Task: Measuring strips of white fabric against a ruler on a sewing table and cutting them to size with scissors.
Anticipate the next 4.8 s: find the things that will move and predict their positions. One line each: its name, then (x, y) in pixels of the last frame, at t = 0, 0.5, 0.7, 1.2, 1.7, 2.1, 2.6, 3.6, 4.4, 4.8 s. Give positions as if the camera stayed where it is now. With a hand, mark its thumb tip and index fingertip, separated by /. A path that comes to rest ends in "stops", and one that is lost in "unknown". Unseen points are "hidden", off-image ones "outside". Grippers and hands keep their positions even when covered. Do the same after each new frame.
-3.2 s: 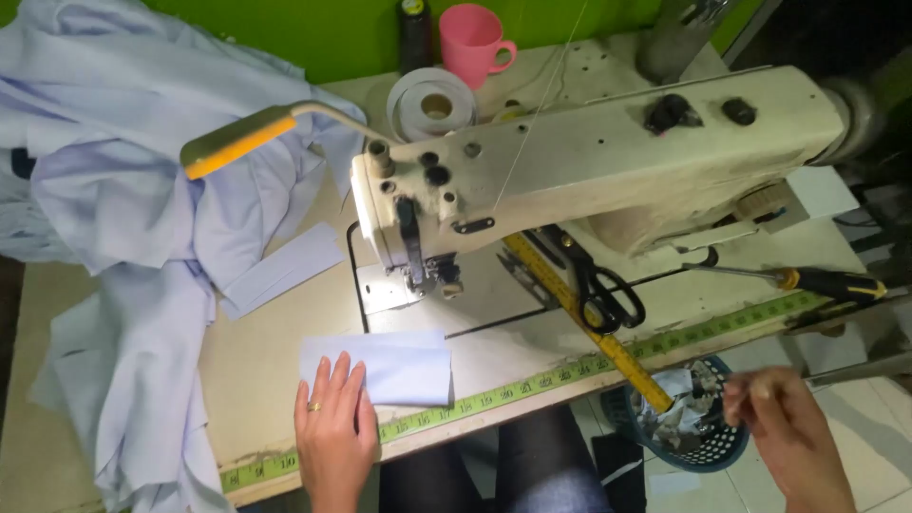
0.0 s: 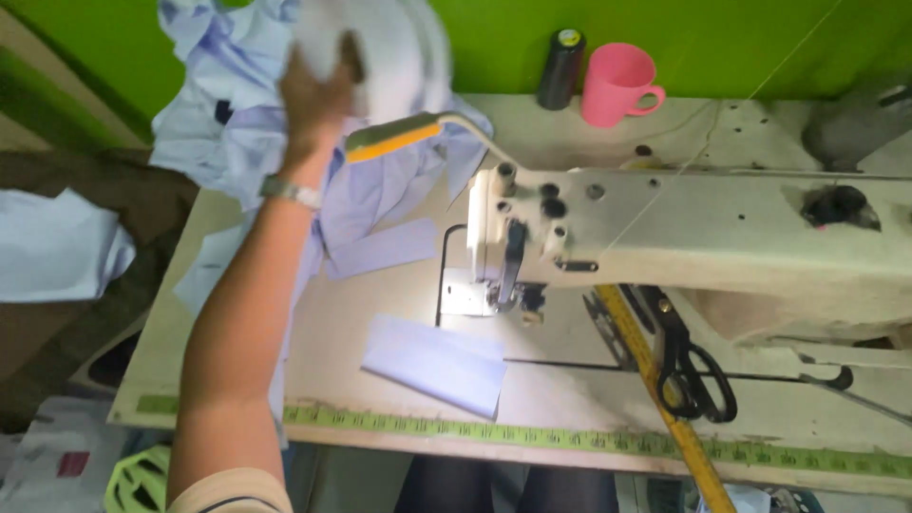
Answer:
roll of white fabric tape: (378, 57) outside outside outside outside outside outside outside outside outside
large crumpled pale blue fabric: (271, 271) (271, 271) (271, 271) (271, 271) (271, 271) (271, 271) (271, 271) (271, 271) (271, 271) (304, 276)
narrow pale blue fabric strip: (382, 242) (382, 242) (382, 242) (382, 242) (382, 242) (382, 242) (401, 251) (390, 250) (366, 289) (366, 289)
narrow pale blue fabric strip: (385, 256) (385, 256) (385, 256) (385, 256) (385, 256) (385, 256) (408, 267) (396, 271) (338, 313) (338, 313)
left hand: (348, 44)/(325, 38) outside/(387, 509) outside outside outside (382, 399)/(396, 382) (379, 265)/(371, 257) (370, 251)/(358, 256) outside/(209, 504) (259, 388)/(227, 349)

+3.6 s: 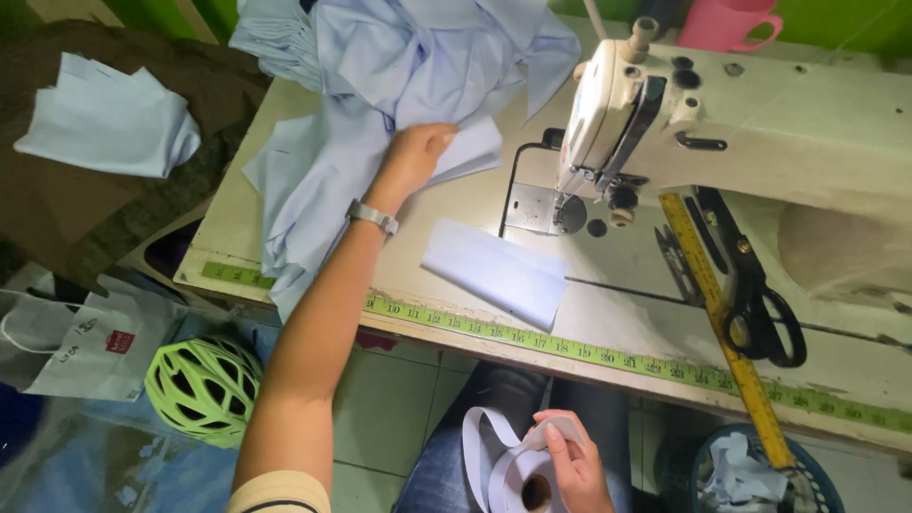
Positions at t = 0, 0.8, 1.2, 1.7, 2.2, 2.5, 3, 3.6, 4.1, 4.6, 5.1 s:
roll of white fabric tape: (530, 486) (528, 502) (527, 498) (506, 490) (513, 493) (517, 494) stops
large crumpled pale blue fabric: (314, 192) (314, 192) (365, 174) (334, 203) stops
narrow pale blue fabric strip: (463, 144) (448, 181) stops
narrow pale blue fabric strip: (466, 167) (417, 201) stops
left hand: (447, 136)/(434, 140) (291, 346)/(281, 331) (327, 249)/(300, 207) (170, 352)/(175, 328) (178, 329)/(175, 309) (176, 328)/(174, 310) (189, 313)/(165, 315) (226, 313)/(172, 310) stops
right hand: (551, 427)/(536, 420) (381, 410)/(385, 421) (377, 379)/(375, 378) (250, 325)/(250, 315) (215, 305)/(209, 303) (211, 305)/(203, 304) (278, 331)/(271, 306) (291, 329)/(303, 317) (294, 322)/(301, 317) (292, 322)/(298, 317) (274, 316)/(280, 313)

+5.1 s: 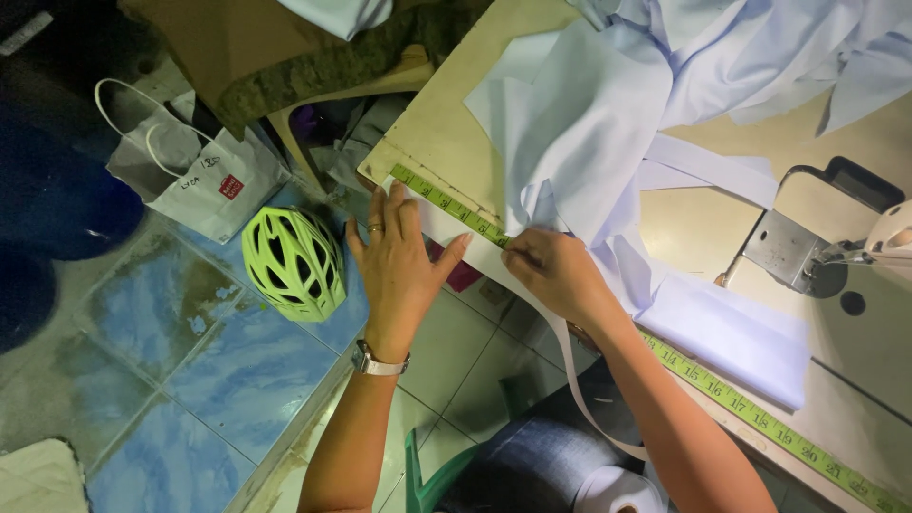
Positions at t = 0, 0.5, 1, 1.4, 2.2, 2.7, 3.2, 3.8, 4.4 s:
left hand: (472, 237)/(415, 210) (470, 239)/(416, 209) (590, 388)/(612, 373) (825, 479)/(805, 471) (870, 333)/(881, 348) (842, 309)/(848, 319) (828, 303)/(839, 320) outside/(910, 405) outside
right hand: (509, 256)/(507, 252) (514, 259)/(506, 251) (631, 389)/(620, 389) (830, 482)/(799, 457) (808, 470)/(774, 474) (783, 452)/(749, 456) (801, 459)/(759, 470) outside outside

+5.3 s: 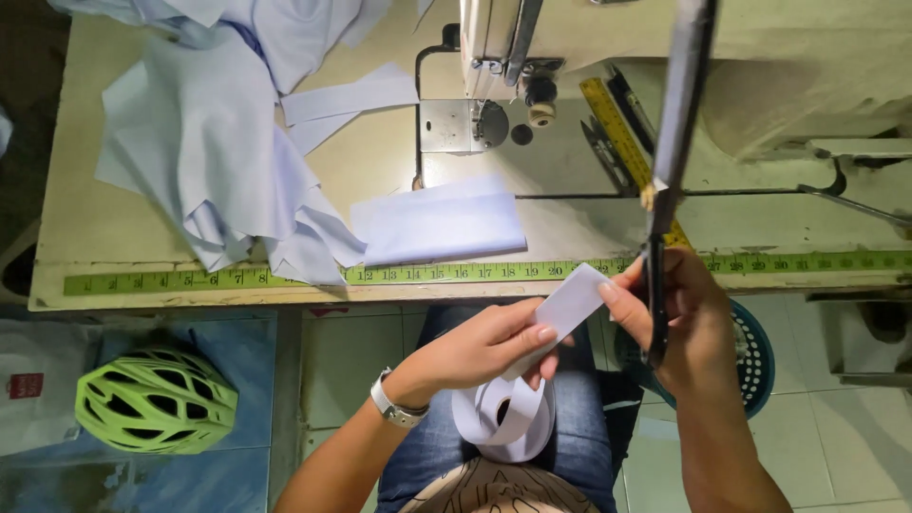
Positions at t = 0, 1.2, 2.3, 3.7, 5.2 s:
large black scissors: (663, 192) (635, 319) (610, 294) (611, 304) (596, 350)
cut white fabric strip: hidden hidden hidden (455, 165) (437, 239)
left hand: (554, 324)/(556, 349) (443, 178)/(469, 182) (447, 184)/(480, 192) (452, 177)/(483, 180) (431, 256)/(457, 260)
right hand: (604, 285)/(625, 276) (665, 367)/(662, 352) (649, 335)/(663, 323) (640, 345)/(666, 333) (642, 394)/(586, 383)

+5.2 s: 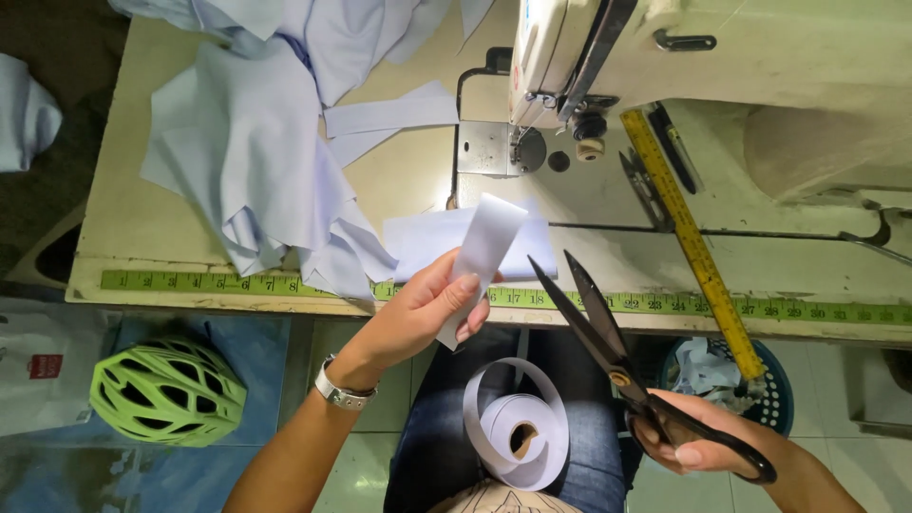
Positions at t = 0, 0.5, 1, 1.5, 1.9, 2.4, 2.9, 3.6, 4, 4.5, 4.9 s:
large black scissors: (634, 388) (634, 401) (626, 415) (805, 247) (801, 218) (779, 221) stops
pale blue rectangular fabric piece: (463, 245) (463, 245) (463, 245) (463, 245) (463, 245) (463, 245) (463, 245) (463, 245) (463, 245) (488, 238) (398, 182)
cut white fabric strip: (482, 264) (499, 302) (497, 329) (470, 360) (442, 374) (475, 375) (410, 375) (443, 388) (534, 350) (709, 169) (630, 208)
cut white fabric strip: hidden hidden hidden hidden hidden hidden hidden hidden (556, 329) (741, 161) (744, 218)
left hand: (476, 282)/(499, 286) (485, 321)/(498, 334) (474, 348)/(482, 359) (462, 373)/(475, 384) (441, 385)/(462, 389) (474, 401)/(482, 399) (413, 396)/(429, 393) (437, 384)/(467, 378) (530, 357)/(537, 351) (477, 264)/(476, 263) (349, 202)/(365, 203)
right hand: (681, 438)/(616, 418) (681, 453)/(615, 435) (673, 464)/(634, 468) (762, 299)/(801, 324) (779, 284)/(794, 248) (526, 452)/(533, 405) (542, 447)/(511, 413) (670, 84)/(677, 108) (546, 350)/(546, 328) (713, 148)/(743, 139) (646, 225)/(641, 226)

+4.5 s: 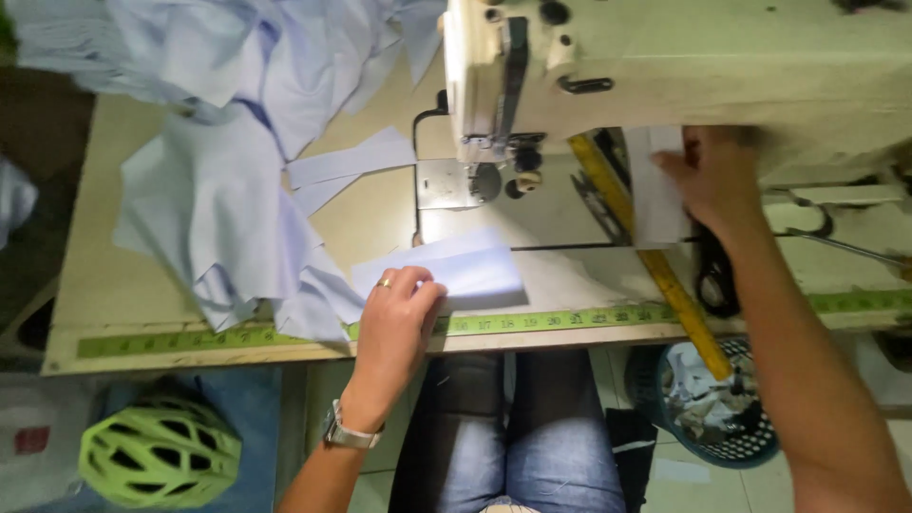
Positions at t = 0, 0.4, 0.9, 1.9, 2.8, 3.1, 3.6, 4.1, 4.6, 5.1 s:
pale blue rectangular fabric piece: (442, 274) (348, 236) (384, 298) (460, 280) (412, 277) (478, 294) (517, 278) (490, 273) (486, 260) (487, 260)
cut white fabric strip: (650, 185) (574, 231) (536, 259) (662, 310) (458, 316) (549, 285) (485, 313) (485, 292) (479, 286) (480, 277)
cut white fabric strip: (670, 178) (659, 234) stops
left hand: (439, 298)/(438, 297) (304, 254)/(321, 253) (357, 285)/(355, 286) (487, 319)/(472, 320) (344, 271)/(350, 273) (403, 323)/(409, 317) (431, 306)/(458, 287) (414, 314)/(438, 297) (415, 310)/(438, 291) (414, 312)/(432, 294)
right hand: (649, 166)/(676, 155) (589, 246)/(587, 247) (523, 301)/(517, 289) (662, 337)/(681, 332) (482, 296)/(473, 306) (543, 269)/(542, 279) (481, 290)/(479, 284) (518, 298)/(519, 276) (516, 281)/(516, 269) (519, 271)/(521, 262)

